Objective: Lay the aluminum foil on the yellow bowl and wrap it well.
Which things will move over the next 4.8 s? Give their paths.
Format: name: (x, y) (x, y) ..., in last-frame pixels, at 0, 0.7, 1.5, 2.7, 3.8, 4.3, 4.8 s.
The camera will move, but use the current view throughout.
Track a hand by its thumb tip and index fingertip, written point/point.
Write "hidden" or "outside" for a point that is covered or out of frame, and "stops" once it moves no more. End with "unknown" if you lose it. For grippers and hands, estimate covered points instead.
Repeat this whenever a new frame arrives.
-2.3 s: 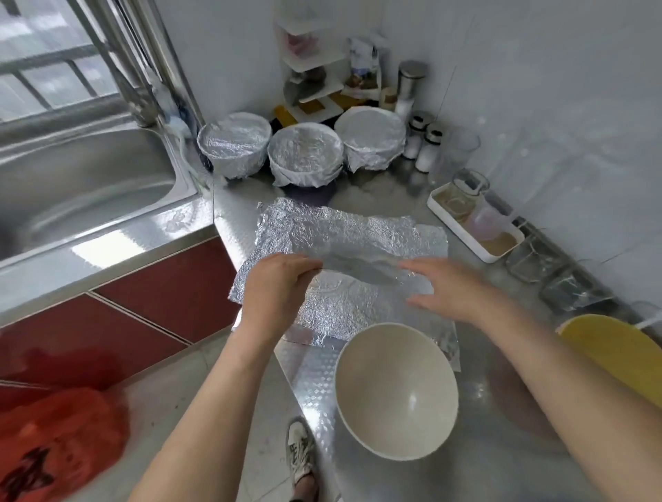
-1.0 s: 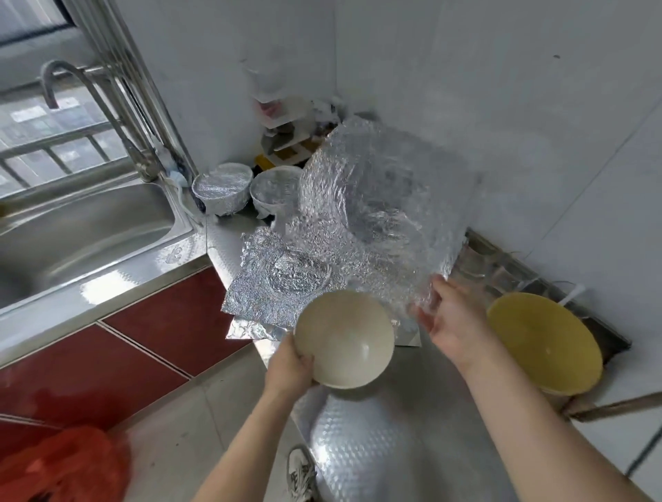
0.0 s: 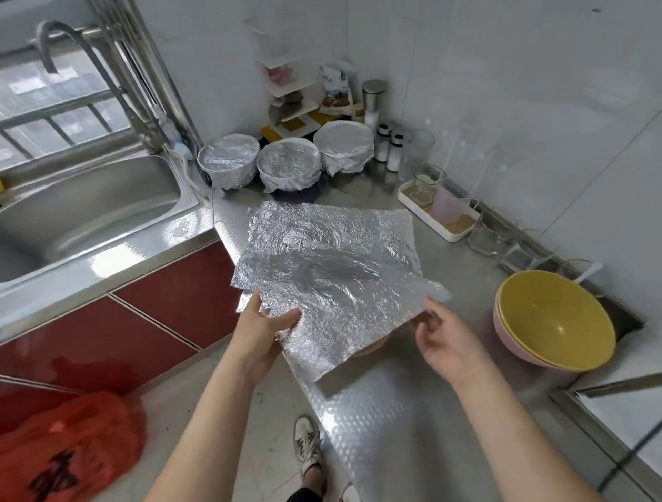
aluminum foil sheet: (339, 302) (357, 310) (351, 312) (352, 308) (342, 302) (342, 300) (346, 304)
left hand: (306, 317)/(272, 285) (329, 335)/(323, 297) (350, 359)/(352, 351) (340, 353)/(341, 357) (336, 346)/(338, 351) (324, 349)/(329, 342) (332, 356)/(339, 355)
right hand: (417, 298)/(419, 298) (431, 325)/(431, 335) (420, 324)/(431, 315) (375, 345)/(372, 356) (359, 356)/(358, 357) (330, 341)/(332, 344) (352, 358)/(352, 357)

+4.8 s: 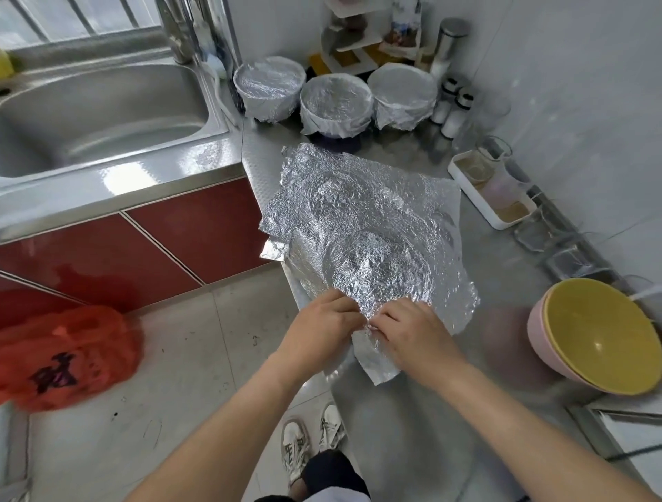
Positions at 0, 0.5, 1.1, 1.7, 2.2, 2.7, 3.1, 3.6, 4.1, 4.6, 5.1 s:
aluminum foil sheet: (381, 274) (390, 277) (383, 281) (389, 276) (386, 274) (385, 273) (396, 274) (387, 280) (396, 282) (401, 292) (399, 292)
left hand: (356, 326)/(364, 326) (365, 321)/(363, 326) (375, 339)/(373, 339) (344, 312)/(358, 315) (350, 324)/(355, 317) (365, 324)/(363, 324) (361, 313)/(356, 310) (363, 329)/(365, 322) (352, 317)/(362, 319) (345, 324)/(353, 317) (346, 331)/(361, 331)
right hand: (377, 331)/(378, 330) (382, 321)/(381, 334) (379, 339)/(381, 340) (374, 326)/(371, 331) (367, 327)/(369, 322) (375, 323)/(377, 327) (374, 319)/(375, 326) (369, 327)/(369, 328) (380, 325)/(374, 327) (362, 332)/(361, 325) (378, 339)/(377, 341)

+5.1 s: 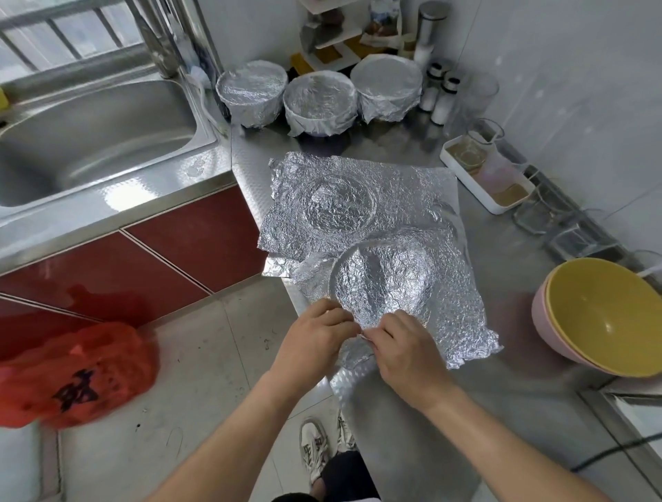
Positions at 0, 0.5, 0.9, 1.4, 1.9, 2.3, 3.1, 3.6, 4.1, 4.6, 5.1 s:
aluminum foil sheet: (393, 288) (394, 292) (392, 291) (392, 291) (390, 294) (391, 293) (388, 305) (399, 329) (397, 339) (387, 336) (384, 331)
left hand: (343, 332)/(357, 331) (367, 341)/(371, 331) (371, 342)/(372, 338) (360, 334)/(368, 329) (378, 344)/(379, 332) (387, 344)/(383, 336) (338, 285)/(335, 275) (367, 302)/(372, 308) (387, 274)/(387, 261) (377, 272)/(374, 271) (378, 265)/(376, 265)
right hand: (376, 337)/(374, 339) (375, 334)/(374, 331) (383, 343)/(383, 343) (383, 334)/(377, 311) (391, 344)/(390, 331) (391, 338)/(392, 341) (443, 302)/(446, 311) (437, 280)/(435, 286) (424, 275)/(422, 279) (405, 271)/(398, 263) (384, 264)/(384, 258)

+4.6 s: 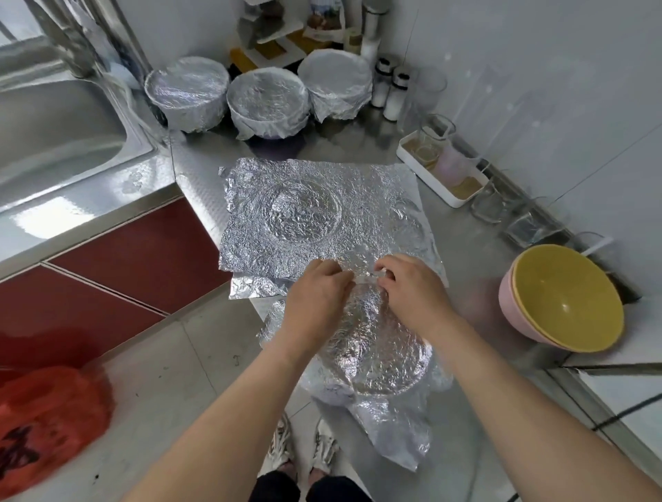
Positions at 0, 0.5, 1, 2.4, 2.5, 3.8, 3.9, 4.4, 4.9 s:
left hand: (353, 282)/(349, 280) (353, 274)/(350, 274) (351, 272)/(355, 270) (364, 267)/(361, 268) (363, 271)/(365, 262) (351, 270)/(354, 265) (351, 271)/(354, 268) (344, 276)/(346, 277) (339, 283)/(336, 278)
right hand: (381, 277)/(373, 269) (359, 272)/(357, 265) (366, 271)/(365, 273) (377, 277)/(370, 273) (388, 282)/(381, 274) (375, 274)/(368, 270) (376, 275)/(370, 270) (364, 275)/(359, 273) (390, 286)/(385, 284)

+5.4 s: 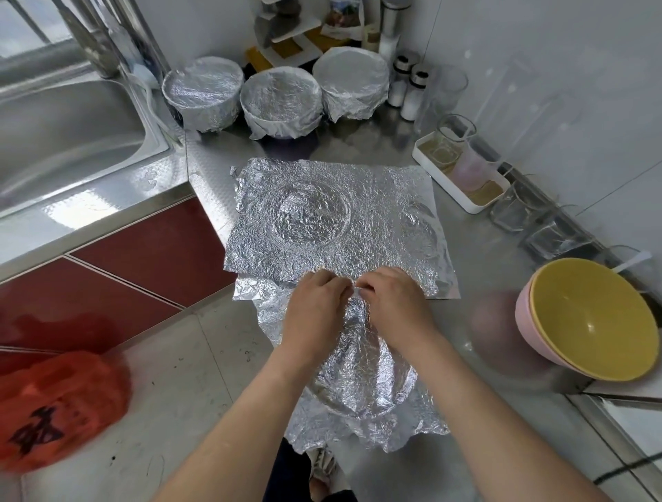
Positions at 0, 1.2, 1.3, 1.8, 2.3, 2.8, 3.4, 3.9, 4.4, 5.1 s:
aluminum foil sheet: (358, 362) (381, 340) (376, 335) (366, 311) (373, 316) (368, 310) (374, 310) (375, 331) (367, 358) (366, 363)
left hand: (346, 291)/(346, 289) (318, 324)/(309, 327) (317, 337)/(310, 345) (316, 279)/(309, 275) (327, 336)/(327, 364) (344, 306)/(348, 321) (337, 280)/(348, 264) (332, 301)/(343, 287) (326, 322)/(337, 304) (353, 290)/(356, 284)
right hand: (361, 285)/(358, 285) (316, 296)/(306, 295) (313, 304)/(302, 307) (423, 285)/(420, 284) (404, 251)/(398, 248) (438, 260)/(431, 256) (427, 297)/(423, 298) (423, 291)/(420, 309) (417, 314)/(409, 315) (403, 308)/(397, 290)

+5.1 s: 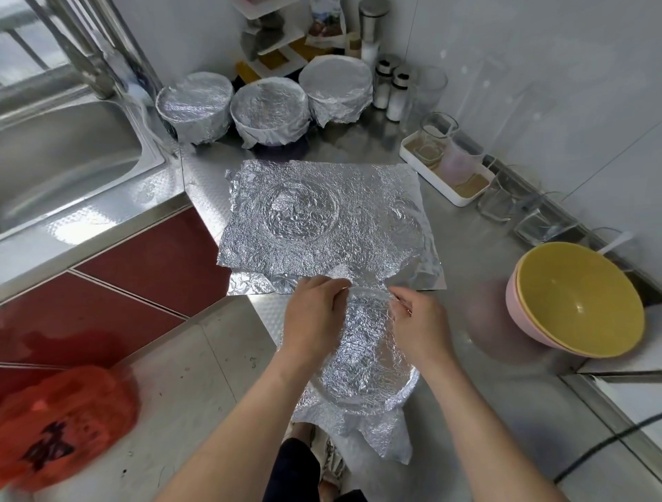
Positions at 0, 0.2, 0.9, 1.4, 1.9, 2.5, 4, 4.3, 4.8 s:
aluminum foil sheet: (362, 354) (364, 354) (363, 356) (364, 356) (362, 359) (356, 363) (352, 368) (359, 368) (358, 371)
left hand: (345, 284)/(348, 278) (351, 282)/(354, 275) (357, 285)/(361, 283) (366, 287)/(374, 276) (368, 286)/(369, 282) (347, 291)/(347, 283) (327, 305)/(330, 297) (348, 297)/(348, 293) (349, 302)/(350, 288)
right hand: (394, 298)/(389, 282) (384, 291)/(388, 271) (381, 293)/(372, 275) (384, 294)/(374, 282) (394, 299)/(379, 285) (385, 293)/(379, 297) (372, 303)/(366, 316) (365, 301)/(363, 284) (372, 304)/(362, 292)

